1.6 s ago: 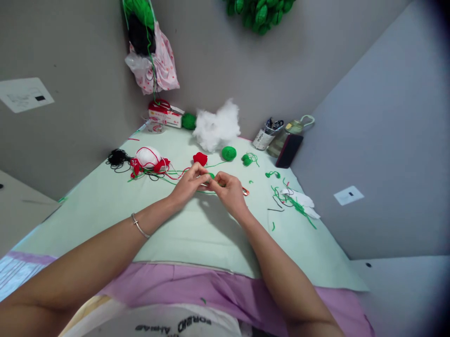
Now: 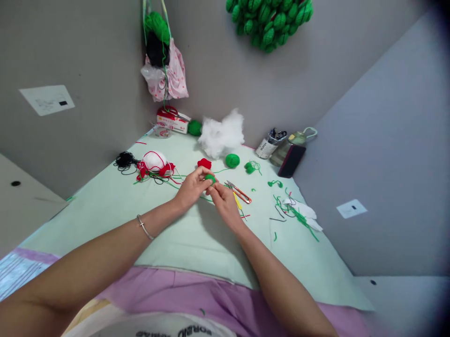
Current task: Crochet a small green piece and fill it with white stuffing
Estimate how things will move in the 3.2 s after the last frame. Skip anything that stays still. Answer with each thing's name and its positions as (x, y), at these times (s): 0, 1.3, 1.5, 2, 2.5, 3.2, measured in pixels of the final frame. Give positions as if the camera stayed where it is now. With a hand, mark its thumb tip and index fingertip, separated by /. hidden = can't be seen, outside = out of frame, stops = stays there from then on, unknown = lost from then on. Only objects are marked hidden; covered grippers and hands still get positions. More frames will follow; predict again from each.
small green crochet piece: (210, 178) (203, 168) (205, 169) (206, 174) (208, 176) (212, 180)
yellow crochet hook: (236, 199) (234, 195) (234, 195) (227, 202) stops
left hand: (215, 182)/(214, 178) (208, 169)/(203, 165) (210, 172)/(203, 170) (212, 177)/(213, 173) (213, 180)/(216, 175) (216, 182)/(218, 183)
right hand: (209, 188)/(209, 197) (227, 189)/(224, 189) (237, 196)/(233, 194) (220, 187)/(217, 191) (217, 190)/(210, 188) (216, 187)/(216, 191)

